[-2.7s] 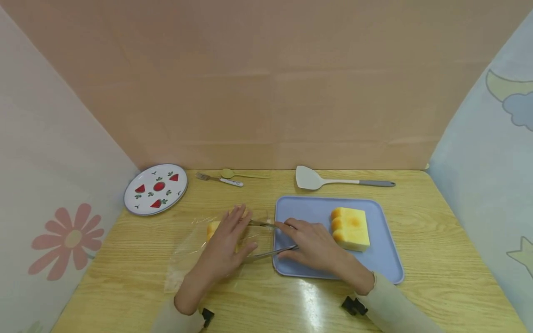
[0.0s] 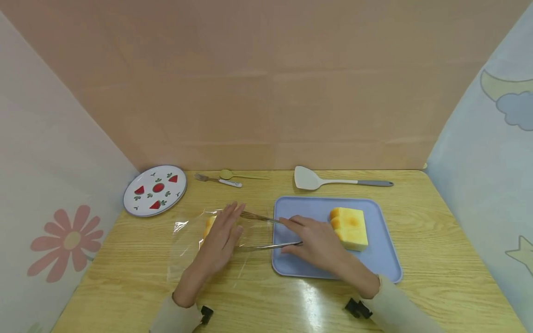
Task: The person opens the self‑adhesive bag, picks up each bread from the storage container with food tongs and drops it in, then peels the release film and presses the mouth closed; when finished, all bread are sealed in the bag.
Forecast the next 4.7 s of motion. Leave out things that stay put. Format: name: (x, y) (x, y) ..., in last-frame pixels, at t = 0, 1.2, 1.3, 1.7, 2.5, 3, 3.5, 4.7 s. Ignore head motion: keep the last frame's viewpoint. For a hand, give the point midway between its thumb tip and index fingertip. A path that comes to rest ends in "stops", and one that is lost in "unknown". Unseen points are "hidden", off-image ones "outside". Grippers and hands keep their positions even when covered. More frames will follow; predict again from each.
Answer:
metal food tongs: (281, 234) (299, 230) (303, 230) (326, 224) (380, 224) (400, 230) (401, 234) (382, 229)
thick yellow bread slice: (349, 228) (349, 228) (349, 228) (349, 228) (349, 228) (349, 228) (348, 228) (331, 222)
right hand: (284, 238) (303, 234) (307, 234) (333, 228) (392, 227) (412, 234) (412, 239) (394, 235)

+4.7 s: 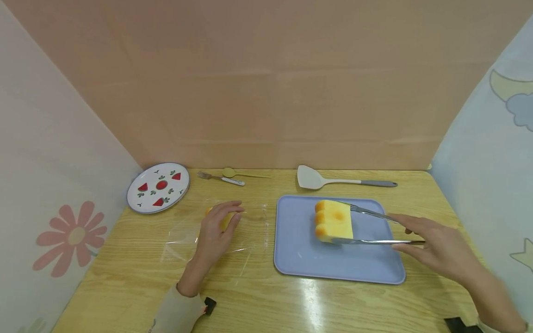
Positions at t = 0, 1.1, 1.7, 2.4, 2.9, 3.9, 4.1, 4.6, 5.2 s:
metal food tongs: (386, 229) (335, 229) (320, 228) (311, 225) (306, 233) (299, 239) (299, 238) (294, 238) (287, 237)
thick yellow bread slice: (334, 221) (281, 221) (270, 226) (264, 224) (257, 227) (252, 231) (253, 230) (249, 231) (243, 228)
right hand: (398, 235) (340, 231) (326, 230) (318, 228) (311, 238) (304, 245) (305, 244) (300, 243) (290, 242)

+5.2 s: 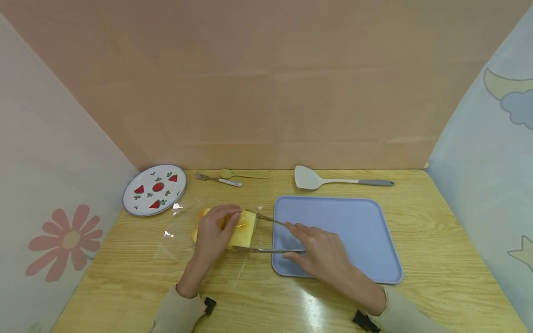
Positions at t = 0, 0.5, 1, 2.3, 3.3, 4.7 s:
metal food tongs: (284, 238) (280, 238) (282, 238) (294, 238) (341, 231) (409, 233)
right hand: (288, 243) (284, 243) (289, 244) (297, 242) (347, 235) (420, 239)

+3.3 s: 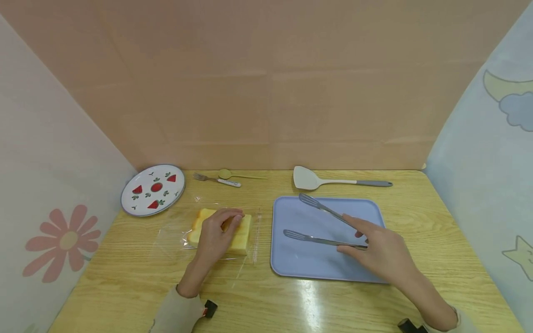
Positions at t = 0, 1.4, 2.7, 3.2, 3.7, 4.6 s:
metal food tongs: (340, 231) (407, 233) (435, 246) stops
left hand: (246, 218) (245, 218) (245, 220) (244, 217) (240, 209) (239, 216)
right hand: (346, 235) (418, 239) (450, 250) (449, 254) (438, 231) (385, 239)

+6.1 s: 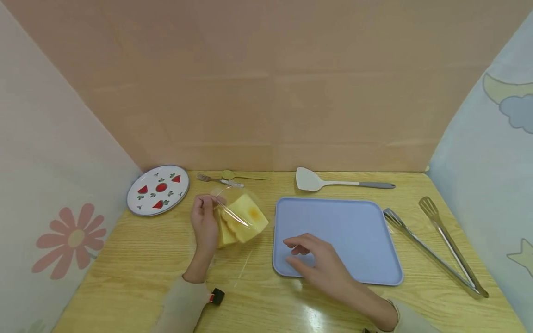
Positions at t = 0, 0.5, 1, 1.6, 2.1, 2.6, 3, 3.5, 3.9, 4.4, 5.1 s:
clear self-adhesive plastic bag: (230, 228) (238, 227) (240, 226) (244, 233) (245, 239) (245, 231) (242, 221) (242, 214) stops
thick yellow bread slice: (226, 231) (234, 234) (234, 234) (242, 241) (245, 246) (245, 239) (242, 231) (243, 225) (242, 224) (236, 230) (243, 233)
thick yellow bread slice: (245, 218) (251, 218) (250, 212) (248, 209) (247, 213) (246, 208) (241, 206) (246, 206) (244, 207) (234, 208) (242, 210)
left hand: (213, 199) (214, 202) (217, 201) (222, 200) (230, 211) (225, 203) (214, 196) (206, 194) stops
right hand: (288, 254) (269, 241) (271, 233) (279, 222) (278, 220) (279, 219) (278, 213) (277, 209) (280, 209) stops

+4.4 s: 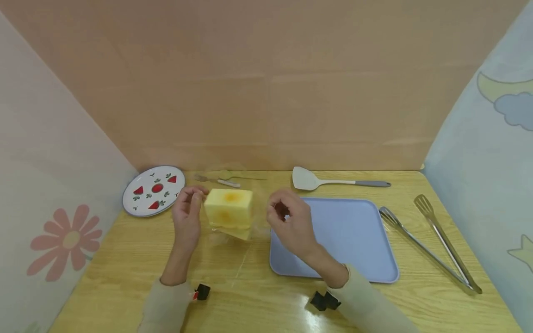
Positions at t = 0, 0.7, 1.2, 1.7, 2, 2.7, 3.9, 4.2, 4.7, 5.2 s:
clear self-adhesive plastic bag: (234, 212) (234, 213) (237, 211) (232, 215) (228, 221) (230, 226) (238, 228) (239, 228) (243, 229) (247, 238)
thick yellow bread slice: (232, 229) (238, 232) (236, 225) (231, 234) (226, 242) (227, 244) (237, 249) (239, 248) (243, 252) (244, 255)
thick yellow bread slice: (229, 207) (237, 210) (240, 204) (232, 209) (228, 216) (230, 217) (238, 218) (238, 218) (244, 220) (254, 233)
left hand: (200, 195) (199, 195) (199, 195) (189, 194) (187, 194) (191, 197) (204, 194) (207, 192) (248, 198) (265, 199)
right hand: (274, 212) (274, 212) (277, 202) (271, 209) (267, 219) (265, 207) (271, 197) (271, 198) (267, 199) (264, 202)

